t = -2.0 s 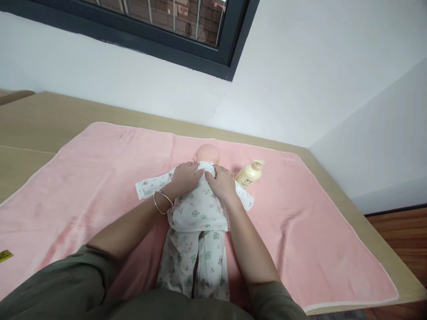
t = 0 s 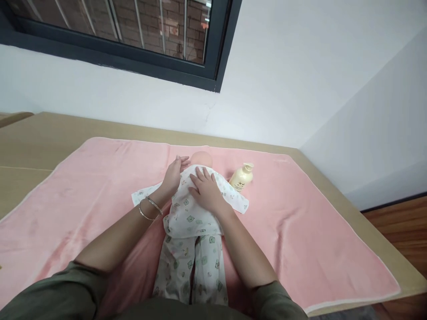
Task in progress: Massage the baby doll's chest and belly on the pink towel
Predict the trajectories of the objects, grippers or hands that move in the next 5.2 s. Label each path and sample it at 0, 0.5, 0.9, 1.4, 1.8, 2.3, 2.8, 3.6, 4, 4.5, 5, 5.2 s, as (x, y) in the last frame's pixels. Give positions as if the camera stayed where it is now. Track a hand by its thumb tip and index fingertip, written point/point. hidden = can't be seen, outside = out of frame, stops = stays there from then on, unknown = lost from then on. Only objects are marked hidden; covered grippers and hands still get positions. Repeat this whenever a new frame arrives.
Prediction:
left hand: (175, 152)/(189, 156) (218, 152)/(233, 157) (222, 159)/(238, 162) (198, 163)/(218, 160) unknown
right hand: (190, 185)/(190, 172) (248, 166)/(247, 153) (243, 168)/(239, 159) (170, 215)/(179, 180) (173, 194)/(177, 164) (147, 229)/(167, 182) (176, 212)/(184, 171) (190, 190)/(185, 177) (193, 186)/(188, 176) (191, 188)/(189, 175) (190, 188)/(188, 175) (199, 182)/(202, 171)

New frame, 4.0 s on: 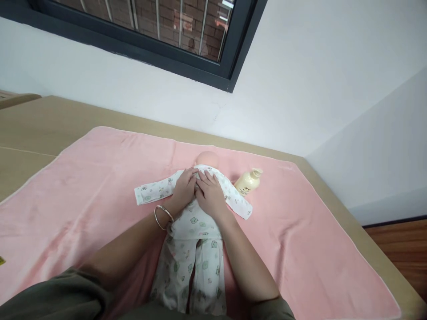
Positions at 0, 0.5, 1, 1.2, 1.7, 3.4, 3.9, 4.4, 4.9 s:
left hand: (194, 175)/(200, 170) (193, 173)/(199, 170) (195, 172)/(200, 171) (197, 174)/(202, 171) (203, 181)/(202, 172) (200, 188)/(203, 178) unknown
right hand: (198, 186)/(193, 176) (196, 188)/(194, 175) (195, 188)/(194, 175) (204, 183)/(208, 172) (212, 178)/(213, 171) (209, 180)/(213, 170) (208, 183)/(207, 176) (207, 185)/(208, 175) (208, 179)/(211, 169)

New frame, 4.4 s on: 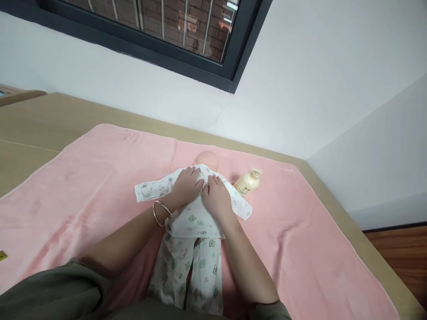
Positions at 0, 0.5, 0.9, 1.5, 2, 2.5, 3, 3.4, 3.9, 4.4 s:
right hand: (207, 184)/(208, 174) (208, 178)/(211, 168) (207, 182)/(211, 172) (204, 187)/(206, 175) (205, 185)/(209, 174) (210, 178)/(215, 169) (209, 178)/(214, 170) (207, 184)/(210, 175) (208, 182)/(210, 172) (206, 180)/(209, 169)

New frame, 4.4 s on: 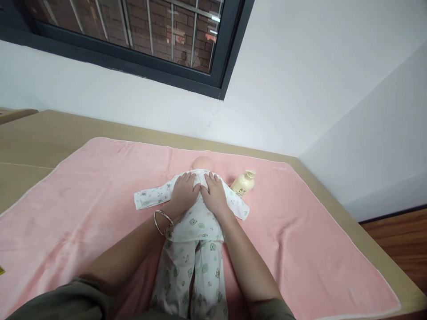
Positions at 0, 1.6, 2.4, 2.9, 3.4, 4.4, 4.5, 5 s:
right hand: (202, 184)/(205, 173) (202, 189)/(205, 178) (203, 189)/(203, 178) (202, 190)/(203, 180) (202, 187)/(203, 175) (236, 175)/(238, 161) (248, 174)/(249, 160) (240, 175)/(241, 166)

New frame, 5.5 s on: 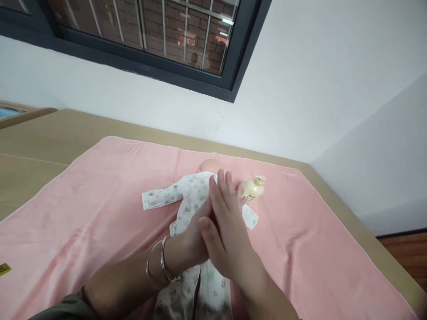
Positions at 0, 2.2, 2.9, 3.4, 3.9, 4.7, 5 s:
left hand: (220, 184)/(238, 176) (231, 238)/(230, 197) (186, 169)/(193, 161) (198, 180)/(203, 176) (198, 183)/(204, 177) (208, 191)/(208, 182) (203, 185)/(205, 181)
right hand: (199, 214)/(211, 174) (232, 241)/(237, 189) (201, 205)/(194, 188) (204, 193)/(195, 183) (203, 193)/(199, 181) (212, 187)/(218, 178) (208, 196)/(210, 185)

